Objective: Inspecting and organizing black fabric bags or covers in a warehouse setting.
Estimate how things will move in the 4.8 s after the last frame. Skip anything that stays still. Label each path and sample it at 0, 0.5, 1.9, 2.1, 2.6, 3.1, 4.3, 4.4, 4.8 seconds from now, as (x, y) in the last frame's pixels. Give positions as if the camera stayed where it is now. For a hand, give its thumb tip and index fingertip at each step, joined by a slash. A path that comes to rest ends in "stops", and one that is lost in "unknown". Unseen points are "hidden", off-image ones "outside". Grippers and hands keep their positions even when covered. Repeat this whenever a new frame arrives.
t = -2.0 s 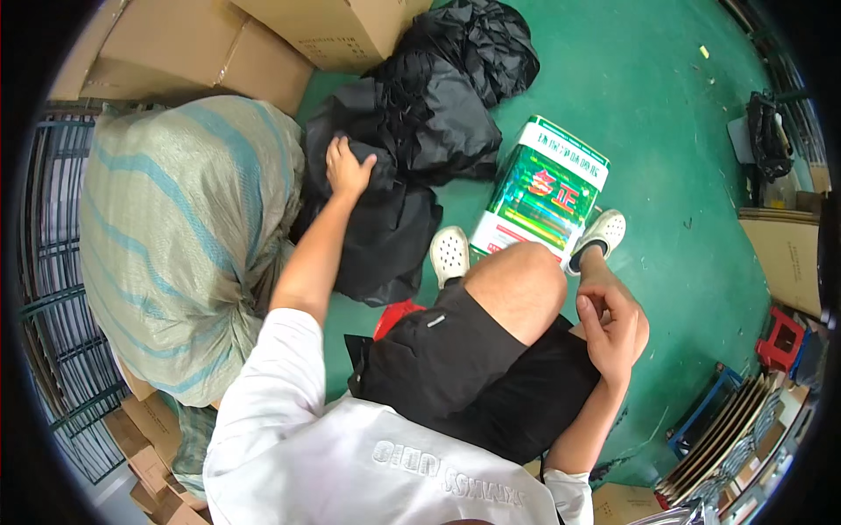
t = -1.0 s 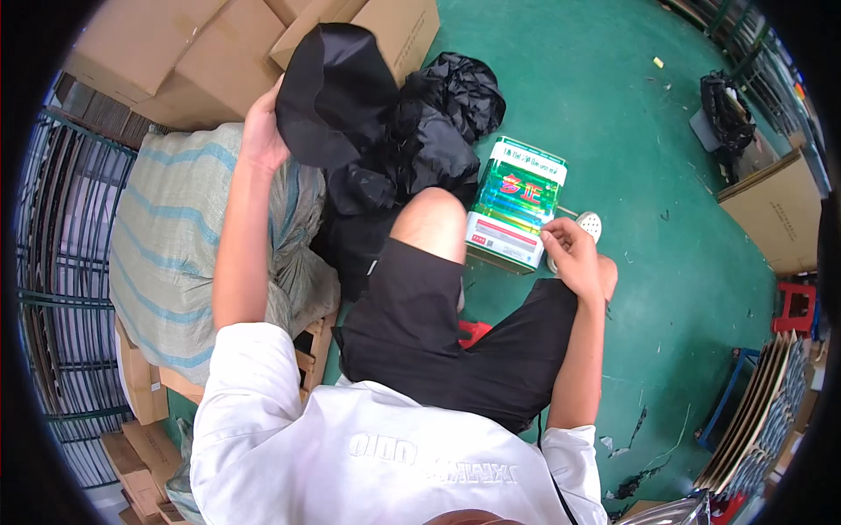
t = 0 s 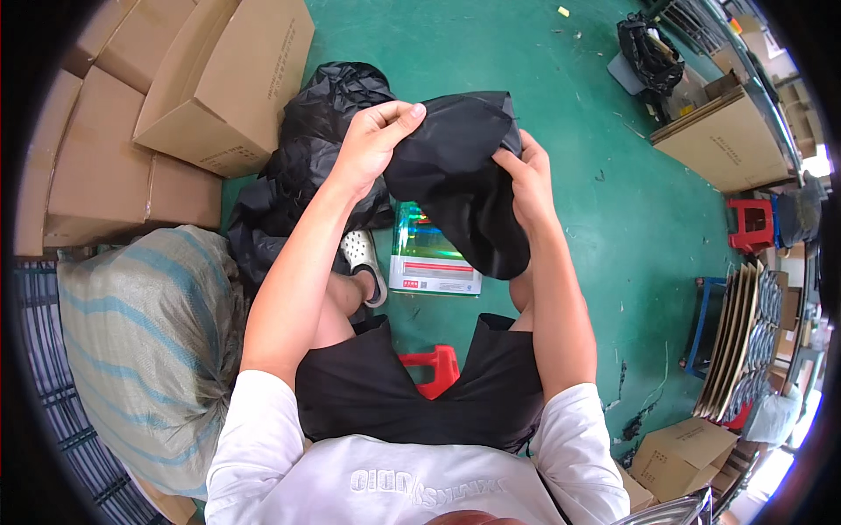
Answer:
black fabric cover: (463, 171) (495, 174) (414, 196) (410, 178) (442, 163) (439, 167) (466, 241) (468, 236) (393, 185)
left hand: (419, 112)/(426, 123) (471, 188)/(451, 192) (347, 156)/(403, 128) (331, 146)/(387, 115) (329, 140)/(379, 110) (343, 141)/(371, 93) (469, 234)/(462, 210) (464, 221)/(456, 209) (320, 134)/(337, 113)
right hand: (492, 152)/(487, 135) (528, 143)/(516, 136) (459, 221)/(438, 189) (496, 179)/(482, 151) (553, 172)/(539, 142) (545, 146)/(538, 136) (477, 224)/(472, 188) (476, 229)/(468, 191) (482, 210)/(484, 203)

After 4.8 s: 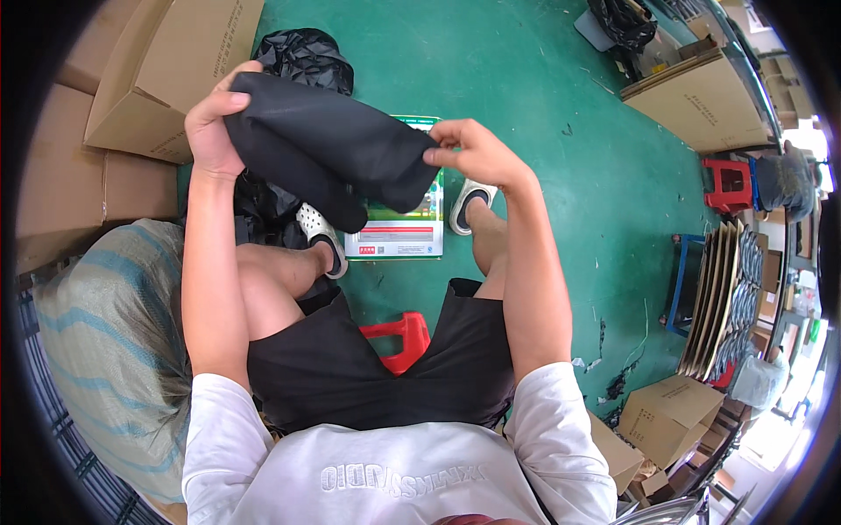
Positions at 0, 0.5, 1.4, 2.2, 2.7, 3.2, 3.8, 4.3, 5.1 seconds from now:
black fabric cover: (328, 142) (403, 189) (415, 133) (408, 145) (405, 136) (401, 125) (402, 151) (382, 187) (389, 193)
left hand: (242, 96)/(260, 72) (400, 170)/(399, 133) (315, 67)/(343, 66) (286, 95)/(318, 84) (346, 115)/(342, 98) (349, 113)/(344, 114) (355, 151)/(345, 156) (344, 215)/(337, 224) (333, 244)/(333, 252)
right hand: (434, 162)/(436, 155) (412, 134)/(411, 133) (581, 119)/(511, 101) (541, 84)/(471, 85) (470, 112)/(461, 106) (452, 130)/(448, 131) (461, 153)/(470, 155) (433, 212)/(438, 217) (451, 236)/(449, 241)

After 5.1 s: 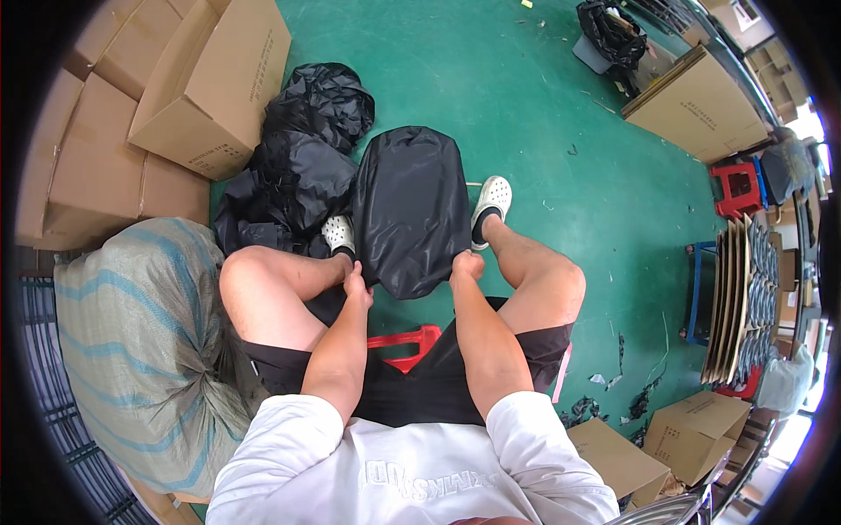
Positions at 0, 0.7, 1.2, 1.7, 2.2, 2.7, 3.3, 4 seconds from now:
left hand: (357, 258)/(357, 266) (399, 166)/(385, 145) (400, 141)/(387, 140) (386, 184)/(358, 175) (407, 230)/(371, 209) (345, 194)/(341, 178) (286, 300)/(272, 297) (276, 243)/(261, 246)
right hand: (468, 250)/(467, 255) (430, 196)/(452, 174) (435, 160)/(452, 144) (426, 168)/(449, 149) (433, 198)/(444, 182) (494, 193)/(499, 179) (478, 212)/(479, 207) (470, 204)/(470, 196)

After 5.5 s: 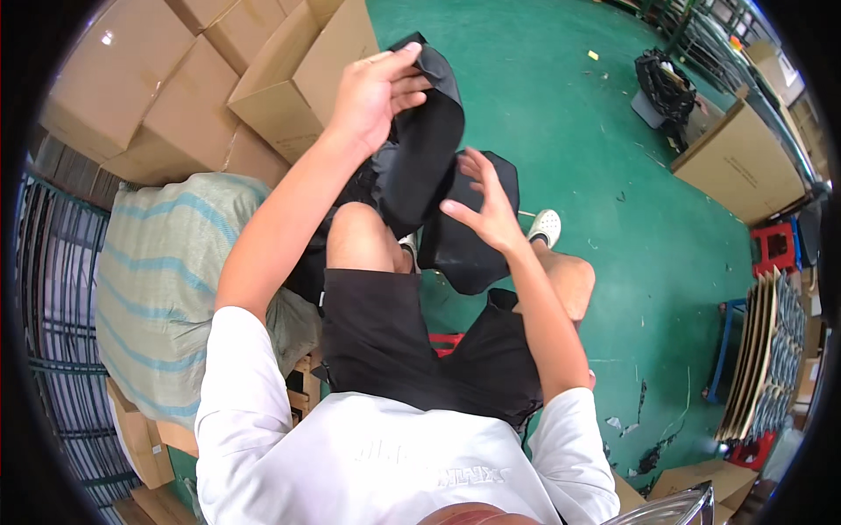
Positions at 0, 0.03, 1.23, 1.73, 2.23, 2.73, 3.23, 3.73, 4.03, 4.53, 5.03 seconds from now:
black fabric cover: (423, 138) (432, 144) (430, 231) (428, 205) (475, 255) (464, 243) (474, 205) (463, 210) (478, 222) (485, 258) (478, 199)
left hand: (411, 47)/(420, 57) (423, 53)/(432, 64) (467, 194)/(447, 181) (340, 122)/(361, 134) (480, 245)/(506, 184) (449, 176)/(450, 183) (399, 151)/(416, 156) (391, 176)/(413, 177) (428, 195)/(447, 201) (451, 287)/(481, 263) (417, 181)/(440, 150)
right hand: (445, 199)/(467, 154) (439, 194)/(466, 148) (480, 225)/(468, 176) (519, 221)/(511, 212) (476, 229)/(484, 231) (532, 298)/(509, 269) (590, 235)/(552, 206) (571, 227)/(544, 195) (557, 219)/(547, 206) (546, 252)/(546, 249) (546, 194)/(542, 189)

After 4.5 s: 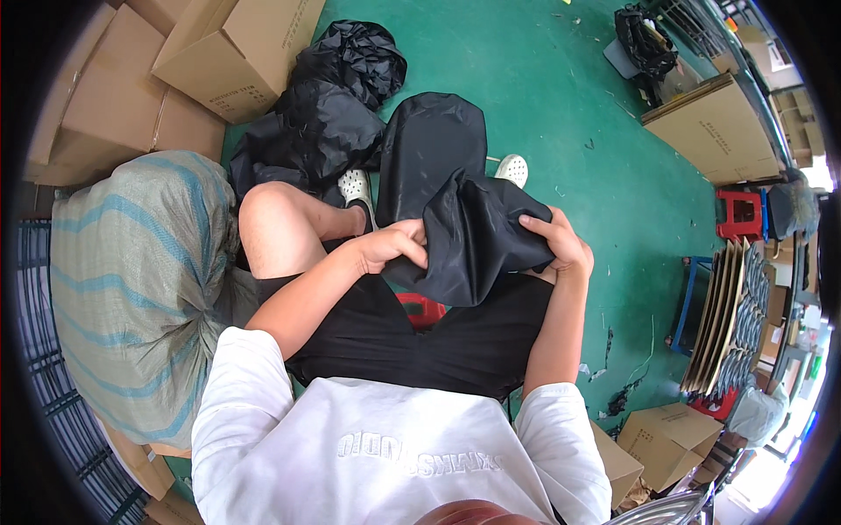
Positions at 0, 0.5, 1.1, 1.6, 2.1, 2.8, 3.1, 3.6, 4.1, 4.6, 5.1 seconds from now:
black fabric cover: (470, 239) (452, 169) (436, 160) (428, 164) (432, 178) (432, 179) (433, 177) (430, 177) (432, 177) (434, 179) (435, 172)
left hand: (425, 263)/(454, 229) (376, 136)/(402, 98) (384, 105)/(384, 97) (373, 107)/(374, 104) (381, 119)/(378, 118) (378, 149)/(387, 157) (374, 190)/(382, 197) (381, 230)/(380, 232) (375, 221)/(380, 216) (374, 225)/(385, 234) (377, 208)/(372, 216)
right hand: (527, 217)/(525, 210) (525, 149)/(519, 141) (496, 113)/(494, 111) (484, 107)/(485, 103) (492, 142)/(491, 142) (493, 143)/(493, 149) (492, 185)/(491, 196) (477, 237)/(475, 240) (485, 238)/(481, 234) (488, 224)/(483, 228) (474, 183)/(491, 176)

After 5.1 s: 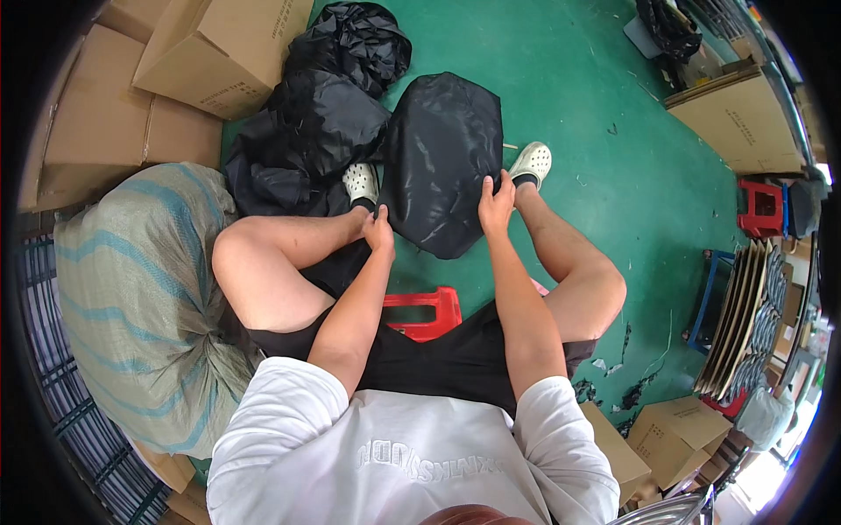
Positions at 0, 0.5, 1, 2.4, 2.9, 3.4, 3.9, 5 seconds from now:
black fabric cover: (443, 164) (437, 166) (438, 164) (443, 166) (441, 164) (446, 172) (446, 194) (446, 194)
left hand: (382, 205)/(378, 212) (378, 140)/(386, 152) (375, 118)/(379, 119) (387, 118)/(394, 133) (390, 207)/(393, 210) (399, 217)/(396, 217) (335, 163)/(327, 164) (236, 151)/(238, 155)
right hand: (486, 178)/(505, 168) (500, 135)/(495, 143) (499, 145)/(490, 149) (510, 142)/(499, 150) (497, 196)/(498, 198) (503, 203)/(502, 209) (518, 180)/(514, 183) (523, 168)/(525, 161)

